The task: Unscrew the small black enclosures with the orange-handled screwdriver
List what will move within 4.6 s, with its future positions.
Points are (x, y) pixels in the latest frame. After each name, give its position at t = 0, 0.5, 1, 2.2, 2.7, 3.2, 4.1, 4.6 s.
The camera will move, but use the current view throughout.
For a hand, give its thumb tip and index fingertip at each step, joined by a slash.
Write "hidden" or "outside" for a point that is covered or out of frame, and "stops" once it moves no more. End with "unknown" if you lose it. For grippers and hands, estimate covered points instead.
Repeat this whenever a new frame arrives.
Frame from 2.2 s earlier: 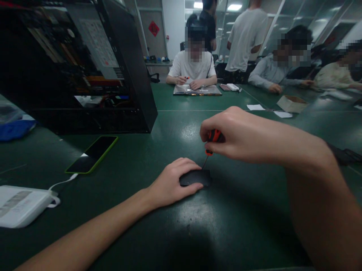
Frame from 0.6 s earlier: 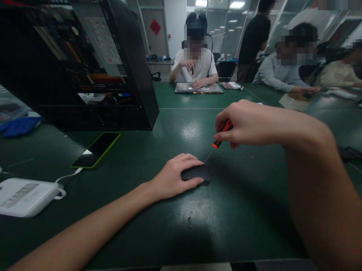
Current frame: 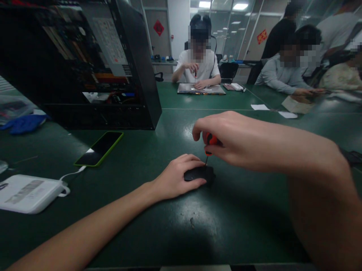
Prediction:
orange-handled screwdriver: (209, 146) (210, 149) (214, 149) (211, 158) (214, 153) (238, 164) (238, 169) (239, 169)
right hand: (208, 146)/(200, 144) (209, 150)/(207, 151) (208, 144)/(213, 145) (208, 148)/(199, 152) (214, 150)/(213, 157) (239, 170)/(229, 167) (240, 176)/(229, 172) (239, 176)/(228, 172)

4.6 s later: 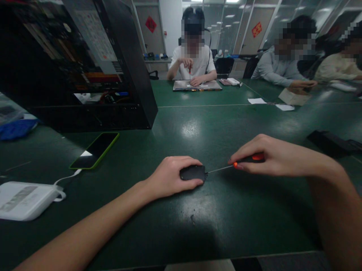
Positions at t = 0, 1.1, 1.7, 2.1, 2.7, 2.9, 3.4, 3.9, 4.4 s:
orange-handled screwdriver: (238, 163) (224, 160) (226, 173) (230, 182) (219, 190) (225, 189) (224, 184) (225, 184) (227, 177)
right hand: (238, 170)/(227, 168) (226, 165)/(224, 169) (237, 176)/(228, 177) (234, 185)/(231, 193) (227, 202)/(217, 189) (232, 200)/(221, 187) (230, 191)/(222, 183) (233, 192)/(225, 184) (235, 184)/(227, 178)

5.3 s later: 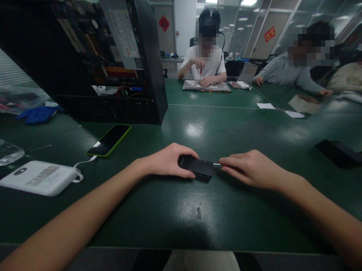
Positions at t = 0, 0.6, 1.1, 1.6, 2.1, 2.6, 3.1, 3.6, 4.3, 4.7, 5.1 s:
orange-handled screwdriver: (219, 165) (215, 164) (221, 163) (220, 165) (222, 165) (211, 164) (208, 162) (204, 160) (210, 163) (216, 158) (221, 154)
black enclosure with green circuit board: (197, 171) (199, 171) (198, 171) (201, 179) (201, 178) (202, 177) (203, 175) (204, 175) stops
flat black enclosure lid: (196, 166) (199, 166) (199, 165) (202, 173) (202, 173) (202, 172) (203, 169) (204, 170) (208, 172) (208, 162) (194, 148)
left hand: (196, 180)/(202, 162) (195, 178)/(200, 162) (195, 178)/(201, 162) (199, 187)/(203, 168) (200, 187)/(205, 168) (197, 185)/(203, 165) (195, 178)/(201, 161) (196, 179)/(201, 161) (200, 182)/(205, 164) (200, 168)/(203, 155) (190, 141)/(190, 149)
right hand: (224, 170)/(218, 166) (220, 171)/(209, 165) (226, 167)/(216, 164) (228, 170)/(218, 167) (228, 170)/(219, 168) (222, 171)/(210, 166) (221, 169)/(205, 162) (218, 167)/(204, 161) (223, 169)/(209, 164) (227, 167)/(216, 164) (228, 160)/(220, 155)

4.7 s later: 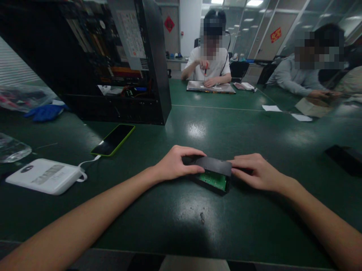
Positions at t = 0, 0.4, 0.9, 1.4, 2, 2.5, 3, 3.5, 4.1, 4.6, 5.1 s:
black enclosure with green circuit board: (210, 180) (209, 179) (209, 179) (208, 177) (229, 175) (273, 185) (338, 199) outside stops
flat black enclosure lid: (213, 165) (199, 151) (199, 157) (200, 157) (200, 157) (200, 157) (200, 157) (206, 160) (271, 184) outside outside
left hand: (204, 171)/(207, 158) (194, 143)/(193, 151) (194, 151)/(193, 154) (192, 149)/(194, 152) (194, 151)/(196, 154) (195, 154)/(197, 149) (195, 154)/(195, 154) (202, 159)/(202, 158) (201, 166)/(207, 157) (208, 177)/(215, 174) (207, 177)/(214, 175)
right hand: (232, 171)/(220, 167) (233, 163)/(224, 158) (228, 165)/(218, 157) (215, 189)/(212, 163) (233, 186)/(231, 167) unknown

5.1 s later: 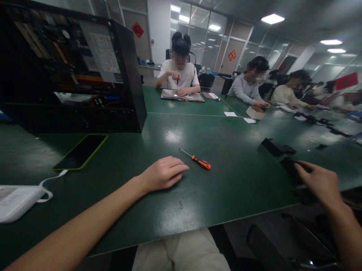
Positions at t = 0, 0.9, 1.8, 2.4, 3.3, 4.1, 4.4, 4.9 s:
orange-handled screwdriver: (196, 160) (196, 160) (196, 160) (196, 160) (196, 160) (196, 160) (193, 159) (210, 146)
small black enclosure: (273, 147) (273, 147) (273, 147) (273, 147) (267, 145) (182, 168) (182, 168) (185, 170)
left hand: (182, 173)/(188, 170) (183, 176)/(190, 174) (182, 174)/(187, 172) (181, 174)/(187, 172) (180, 172)/(186, 170) (183, 173)/(185, 159) (184, 170)/(186, 161) (190, 173)/(190, 163)
right hand: (295, 165)/(297, 164) (286, 170)/(291, 161) (290, 158)/(288, 156) (293, 154)/(291, 155) (267, 145)/(271, 144) (194, 161)/(196, 158) (199, 164)/(199, 160) (211, 142)/(211, 140)

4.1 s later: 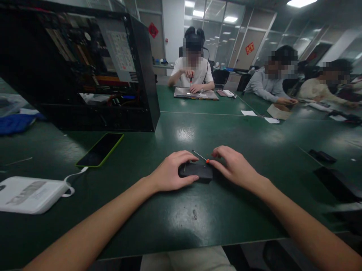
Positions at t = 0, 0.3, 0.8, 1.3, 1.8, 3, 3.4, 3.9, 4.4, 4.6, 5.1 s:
orange-handled screwdriver: (207, 160) (208, 162) (229, 151) (225, 152) (215, 148) (207, 149) (211, 146) (213, 152) (211, 152) (211, 151) (205, 153)
left hand: (197, 177)/(199, 162) (198, 174)/(200, 164) (205, 178)/(205, 166) (204, 178)/(206, 165) (205, 178)/(206, 166) (203, 178)/(204, 167) (201, 178)/(206, 164) (201, 178)/(204, 165) (199, 179)/(202, 164) stops
right hand: (209, 164)/(212, 161) (215, 167)/(214, 163) (231, 146)/(231, 143) (228, 144)/(229, 140) (210, 141)/(210, 138) (208, 153)/(203, 156) (211, 145)/(206, 146) (215, 150)/(204, 146) (213, 151)/(209, 147) (212, 148)/(204, 144) (206, 151)/(201, 150)

